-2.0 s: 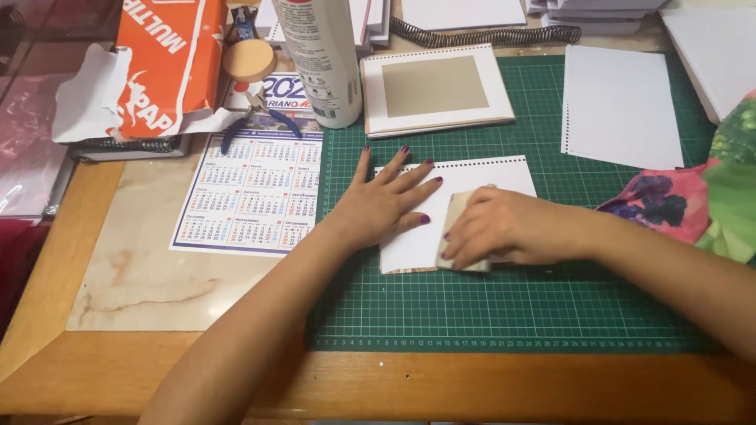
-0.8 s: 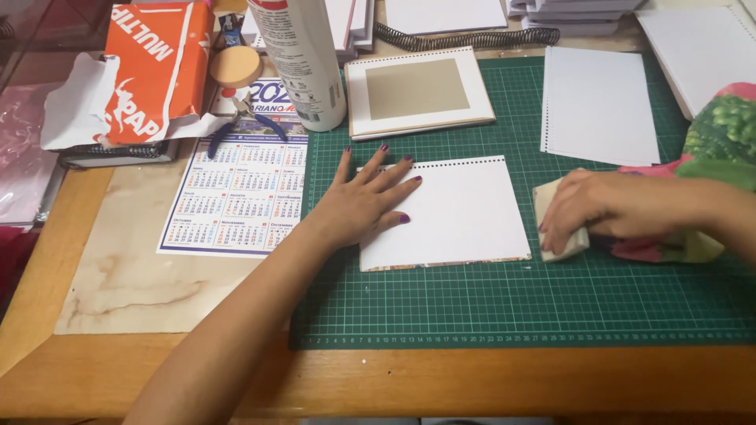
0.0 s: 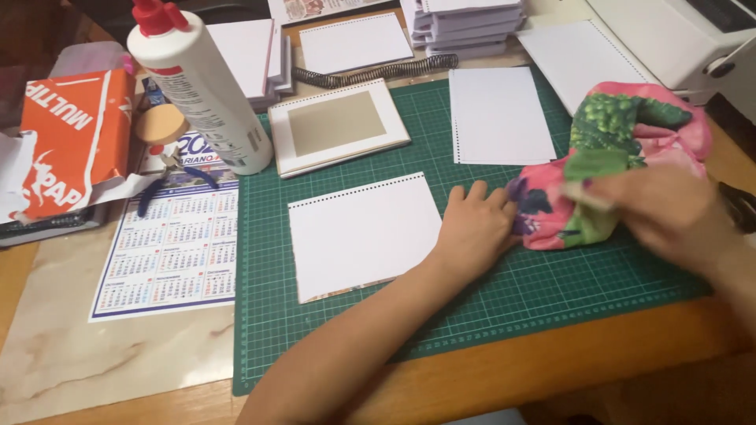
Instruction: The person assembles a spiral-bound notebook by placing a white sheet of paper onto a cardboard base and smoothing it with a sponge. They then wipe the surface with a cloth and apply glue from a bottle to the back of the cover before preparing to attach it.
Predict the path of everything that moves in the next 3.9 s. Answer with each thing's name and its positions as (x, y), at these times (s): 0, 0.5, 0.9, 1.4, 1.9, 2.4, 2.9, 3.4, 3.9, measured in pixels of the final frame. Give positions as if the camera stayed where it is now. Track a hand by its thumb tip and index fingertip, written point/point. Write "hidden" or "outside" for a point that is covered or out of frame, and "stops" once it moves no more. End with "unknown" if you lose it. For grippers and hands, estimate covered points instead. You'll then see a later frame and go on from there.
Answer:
beige rectangular sponge: (587, 195) (629, 129) (434, 93) (437, 115) stops
pink and green cloth with white underside: (614, 159) (614, 159) (614, 159) (597, 184) (617, 139) (586, 159) (601, 148) (603, 156) (575, 168)
left hand: (518, 233)/(505, 214) (493, 219)/(495, 224) (518, 230)/(501, 219) (534, 227)/(535, 211) (531, 145)/(534, 109) (531, 152)/(523, 109) (560, 121)/(543, 137) (565, 155)/(565, 163) (407, 234)/(410, 196)
right hand: (618, 198)/(590, 194) (643, 143)/(617, 121) (467, 82)/(464, 94) (543, 134)/(537, 135) (582, 179)/(600, 157) (569, 110)/(575, 112) (586, 174)/(630, 142) (623, 132)/(610, 117) (462, 254)/(433, 249)

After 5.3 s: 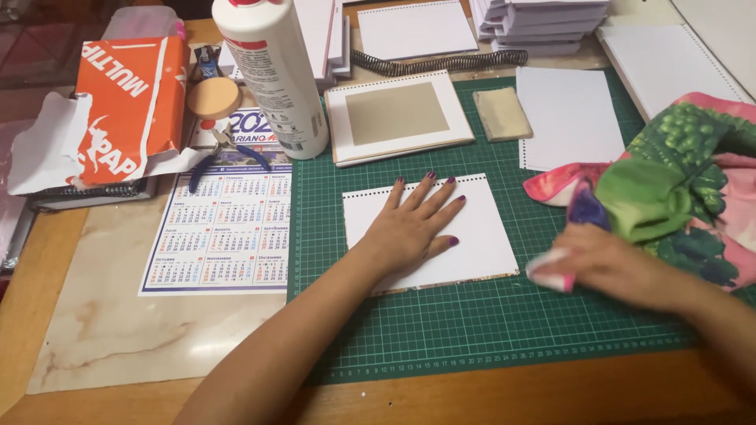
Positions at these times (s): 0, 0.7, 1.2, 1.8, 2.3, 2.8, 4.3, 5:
white-lined notebook cover with patterned edge: (428, 233) (428, 232) (426, 235) (419, 238) (427, 239) (427, 231) (410, 235) (419, 226)
pink and green cloth with white underside: (661, 195) (655, 201) (652, 210) (592, 231) (650, 208) (596, 187) (489, 205) (515, 198)
left hand: (457, 240)/(465, 198) (460, 237)/(456, 195) (459, 239)/(456, 192) (419, 237)/(434, 208) (418, 238)/(437, 205) (505, 299)/(498, 245) (508, 317)/(495, 269) (506, 310)/(500, 269)
right hand: (561, 269)/(529, 265) (528, 244)/(502, 229) (574, 305)/(523, 282) (439, 305)/(422, 291) (583, 290)/(535, 265) (541, 234)/(515, 211) (367, 247)/(334, 234) (389, 195)/(361, 180)

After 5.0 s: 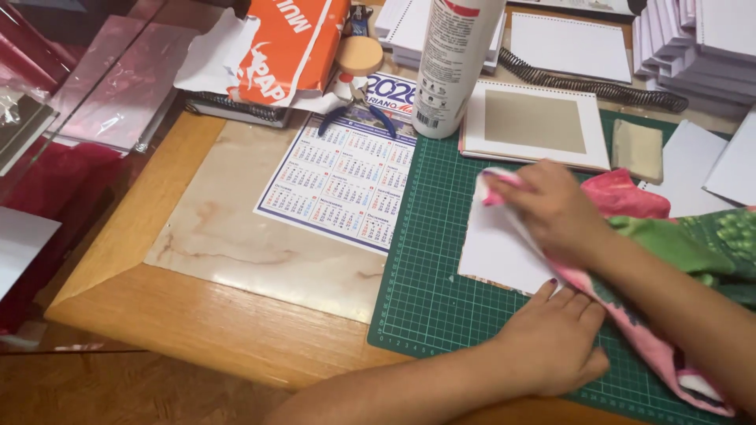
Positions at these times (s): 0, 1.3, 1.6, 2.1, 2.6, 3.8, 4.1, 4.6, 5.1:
white-lined notebook cover with patterned edge: (526, 242) (534, 242) (530, 241) (554, 252) (554, 252) (566, 208) (565, 211) (559, 222) (565, 232)
pink and green cloth with white underside: (673, 248) outside (747, 278) outside outside outside stops
left hand: (602, 355)/(599, 313) (494, 246)/(504, 217) (491, 242)/(500, 215) (436, 198)/(438, 194) (462, 234)/(465, 210) (492, 165)/(496, 167) (465, 140)/(486, 171) (520, 146)/(515, 127) (538, 145)/(518, 157)
right hand: (510, 202)/(488, 179) (557, 306)/(543, 291) (595, 338)/(594, 331) unknown

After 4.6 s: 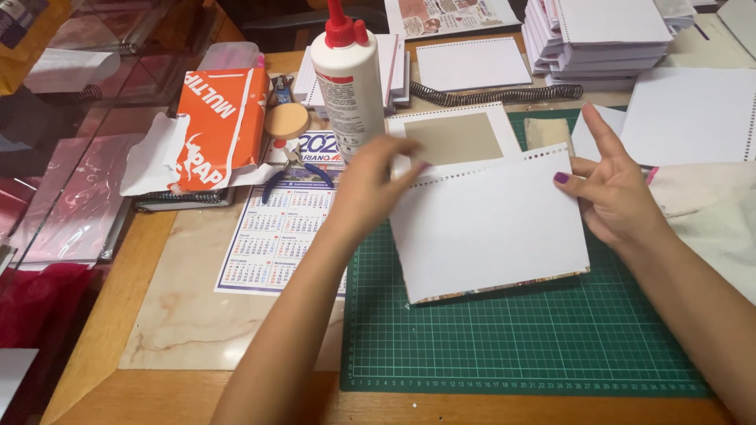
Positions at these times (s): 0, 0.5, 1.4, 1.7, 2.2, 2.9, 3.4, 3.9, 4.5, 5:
white-lined notebook cover with patterned edge: (488, 226) (493, 233) (468, 234) (420, 258) (219, 281) (185, 261) stops
pink and green cloth with white underside: (715, 218) (715, 218) (715, 218) (715, 218) (715, 218) (715, 218) (715, 218) (715, 218) (715, 218) (696, 287)
left hand: (425, 172)/(419, 155) (446, 164)/(435, 178) (393, 251)/(380, 217) (350, 286)/(329, 227) (164, 319)/(141, 269) (145, 278)/(108, 248) (136, 268)/(96, 249) (193, 259)/(172, 233) (458, 244)/(440, 264) (526, 262)/(517, 266)
right hand: (560, 178)/(588, 108) (558, 182)/(577, 116) (536, 200)/(547, 149) (518, 215)/(526, 159) (478, 228)/(460, 195) (253, 307)/(236, 275) (241, 296)/(230, 270) (265, 290)/(250, 266) (589, 216)/(580, 199) unknown

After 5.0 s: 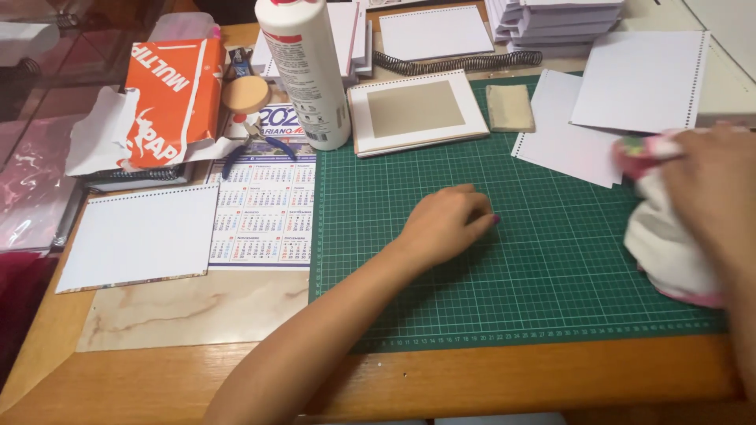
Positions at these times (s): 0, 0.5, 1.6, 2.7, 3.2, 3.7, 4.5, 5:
pink and green cloth with white underside: (571, 193) (542, 258) (413, 229) (364, 284) (538, 315) (729, 203) (713, 156) (713, 156)
notebook cover with gray cardboard center: (416, 109) (416, 109) (416, 109) (416, 109) (416, 109) (416, 109) (425, 110) (455, 202)
left hand: (490, 217)/(483, 223) (370, 186)/(371, 186) (355, 219)/(365, 201) (358, 221)/(367, 199) (354, 221)/(366, 199) (354, 220)/(364, 198) (427, 145)/(428, 124) (447, 245)/(464, 224)

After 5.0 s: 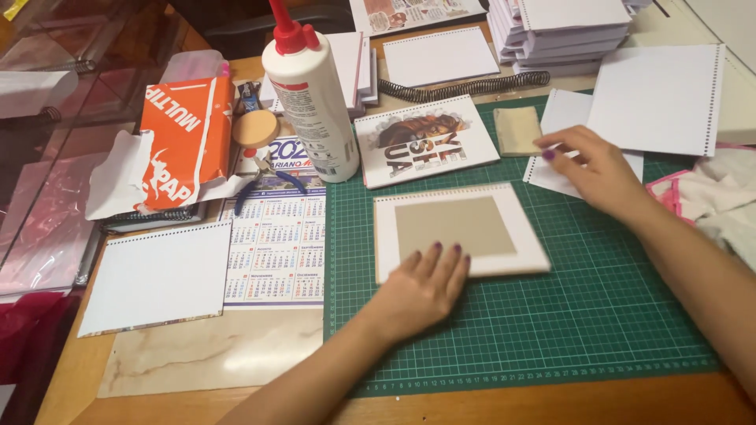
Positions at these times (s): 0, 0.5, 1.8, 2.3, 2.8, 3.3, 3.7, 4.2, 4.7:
white punched paper sheet: (573, 132) (573, 132) (573, 132) (584, 145) (590, 137) (587, 140) stops
larger white punched paper sheet: (656, 99) (654, 97) (703, 79) (695, 83) stops
left hand: (449, 275)/(465, 254) (480, 291)/(488, 242) (484, 296)/(490, 246) (482, 296)/(489, 246) (482, 295)/(488, 244) (481, 295)/(488, 245) (481, 295)/(487, 245) (482, 295)/(487, 244) (520, 253)/(523, 213)
right hand: (551, 156)/(535, 146) (583, 158)/(584, 136) (710, 138)/(699, 103) (587, 166)/(583, 131) (556, 188)/(551, 156) (557, 186)/(550, 166) (559, 187)/(549, 168) (583, 170)/(589, 178) (616, 178)/(603, 158)

